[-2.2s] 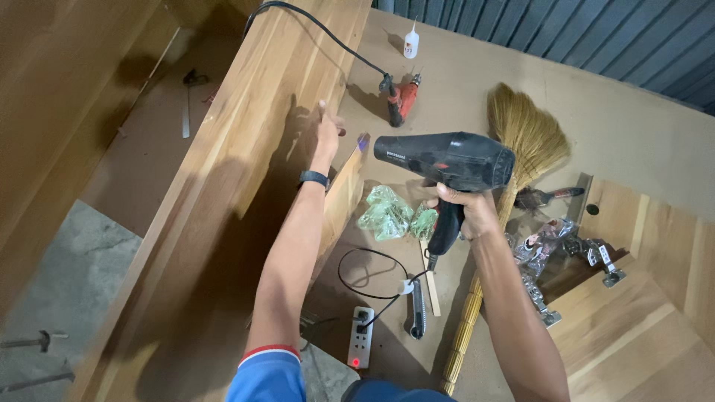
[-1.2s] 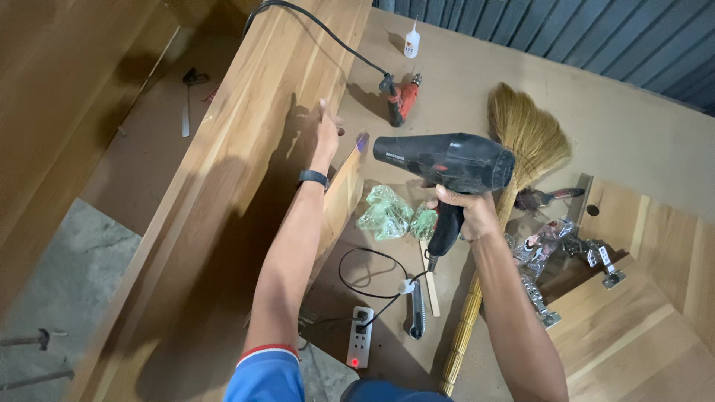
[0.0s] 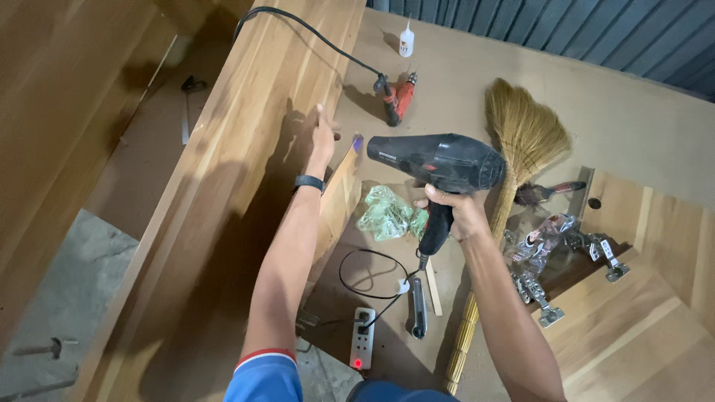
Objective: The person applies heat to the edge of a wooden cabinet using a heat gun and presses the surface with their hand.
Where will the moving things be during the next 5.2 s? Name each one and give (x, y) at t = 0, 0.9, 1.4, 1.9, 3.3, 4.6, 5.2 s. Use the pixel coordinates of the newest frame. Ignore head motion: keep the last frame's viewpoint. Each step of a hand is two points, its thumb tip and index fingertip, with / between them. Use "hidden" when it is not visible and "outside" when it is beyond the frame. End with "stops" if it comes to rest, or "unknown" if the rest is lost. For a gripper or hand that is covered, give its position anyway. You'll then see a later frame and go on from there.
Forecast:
left hand: (318, 107)/(340, 128) (318, 107)/(337, 127) (315, 106)/(335, 125) (317, 105)/(337, 125) (313, 102)/(333, 121) (314, 105)/(328, 120) (313, 104)/(333, 124)
right hand: (417, 188)/(425, 181) (417, 179)/(425, 170) (412, 188)/(423, 173) (414, 196)/(424, 189) (408, 195)/(417, 185) (397, 202)/(416, 178) (403, 182)/(411, 175)

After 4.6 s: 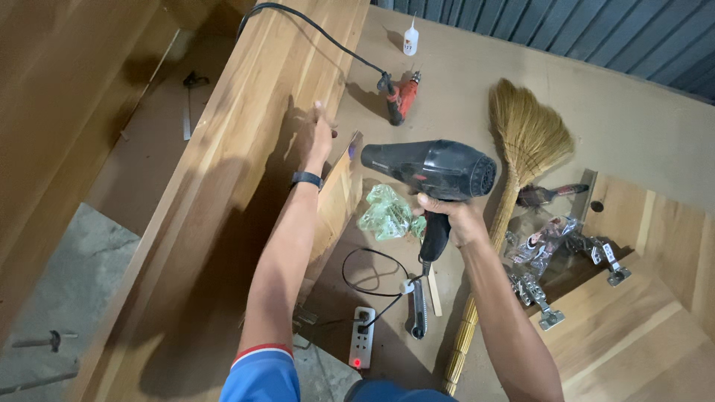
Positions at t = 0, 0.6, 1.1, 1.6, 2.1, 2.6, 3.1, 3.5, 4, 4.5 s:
black hair dryer: (437, 169) (438, 158) (436, 159) (433, 164) (437, 154) (437, 161) (434, 172) (434, 164) (441, 155) (427, 168)
left hand: (318, 101)/(331, 117) (316, 100)/(337, 121) (318, 103)/(338, 124) (316, 99)/(333, 120) (317, 100)/(321, 102) (312, 97)/(322, 111) (313, 98)/(327, 114) (315, 102)/(327, 119) (313, 99)/(327, 112) (314, 97)/(323, 111)
right hand: (400, 202)/(420, 177) (407, 182)/(414, 175) (406, 183)/(413, 177) (404, 190)/(413, 184) (412, 182)/(416, 177) (395, 190)/(415, 172) (403, 205)/(426, 178) (406, 195)/(422, 175) (406, 182)/(417, 163) (391, 200)/(411, 178)

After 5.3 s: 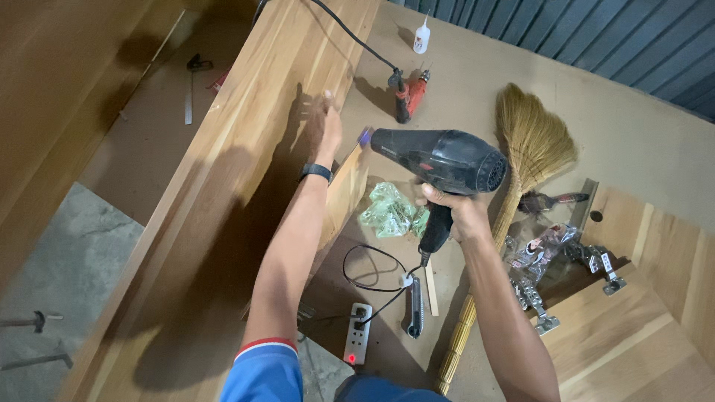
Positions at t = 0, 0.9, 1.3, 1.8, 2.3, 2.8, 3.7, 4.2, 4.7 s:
black hair dryer: (447, 161) (440, 171) (442, 162) (442, 163) (440, 166) (439, 144) (474, 172) (477, 239) (478, 263)
small wooden cabinet door: (343, 198) (343, 198) (343, 198) (343, 198) (343, 198) (343, 198) (323, 196) (336, 197) (340, 193)
left hand: (325, 90)/(325, 99) (325, 91)/(337, 109) (325, 92)/(336, 111) (322, 96)/(334, 106) (329, 90)/(337, 120) (322, 90)/(339, 107) (349, 133)/(355, 119) (355, 112)/(357, 127) (354, 127)/(358, 117)
right hand: (412, 185)/(421, 173) (401, 202)/(430, 173) (407, 188)/(419, 179) (414, 191)/(423, 171) (418, 199)/(420, 178) (418, 175)/(419, 163) (446, 177)/(463, 175) (472, 241)/(462, 245) (481, 267)/(463, 261)

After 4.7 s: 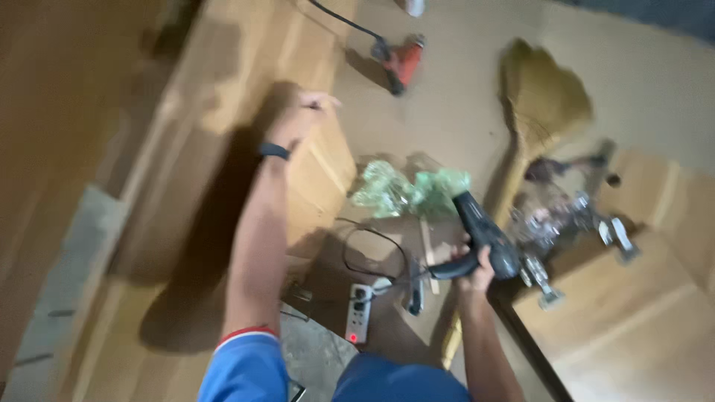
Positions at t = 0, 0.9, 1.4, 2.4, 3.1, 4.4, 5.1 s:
black hair dryer: (485, 238) (473, 216) (424, 137) (378, 95) (374, 91) (376, 84) (372, 84)
small wooden cabinet door: (316, 184) (330, 205) (300, 207) (296, 216) (295, 210) (295, 203) (298, 202)
left hand: (331, 111)/(335, 100) (343, 142)/(355, 106) (287, 191)/(269, 170) (291, 187)/(276, 160) stops
right hand: (488, 242)/(469, 237) (441, 240)/(453, 226) (400, 168)/(408, 158) (358, 128)/(382, 107) (352, 123)/(374, 108) (352, 113)/(374, 99) (357, 117)/(371, 110)

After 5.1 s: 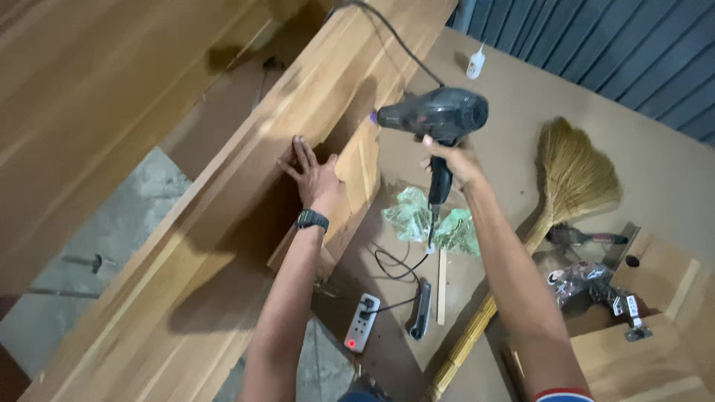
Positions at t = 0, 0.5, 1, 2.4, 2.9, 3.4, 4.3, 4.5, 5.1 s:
black hair dryer: (438, 115) (442, 117) (437, 120) (476, 147) (473, 193) (478, 207) (469, 226) (467, 224) (461, 220)
small wooden cabinet door: (346, 193) (348, 193) (347, 194) (352, 189) (356, 191) (360, 184) (359, 185) (362, 186) (357, 190)
left hand: (340, 181)/(335, 157) (341, 182)/(333, 157) (341, 183)/(333, 158) (376, 139)/(376, 114) (385, 131)/(391, 122) (380, 115)/(388, 117) (372, 119)/(390, 119) (380, 122)/(396, 121) (386, 122)/(390, 125)
right hand: (418, 137)/(429, 137) (416, 136)/(425, 132) (415, 138)/(422, 139) (454, 160)/(456, 164) (454, 207)/(455, 207) (465, 218)/(467, 219) (453, 237)/(444, 247) (447, 238)/(445, 243) (441, 236)/(443, 231)

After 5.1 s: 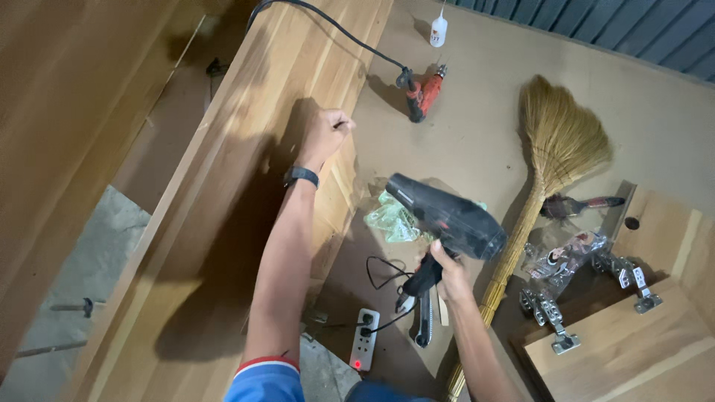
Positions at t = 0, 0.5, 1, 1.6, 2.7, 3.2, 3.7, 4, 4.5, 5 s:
black hair dryer: (449, 219) (456, 214) (460, 182) (451, 146) stops
small wooden cabinet door: (331, 208) (336, 206) (342, 199) (347, 193) stops
left hand: (349, 125)/(353, 127) (361, 139)/(355, 142) (352, 104)/(351, 110) (328, 93)/(337, 109) (333, 93)/(342, 120) stops
right hand: (430, 241)/(431, 233) (434, 237)/(439, 231) (435, 208)/(451, 189) (436, 180)/(436, 179) (437, 175)/(435, 185) (436, 179)/(436, 179) (434, 174)/(427, 183) (433, 177)/(426, 180) (437, 176)/(430, 183) (433, 175)/(435, 177)

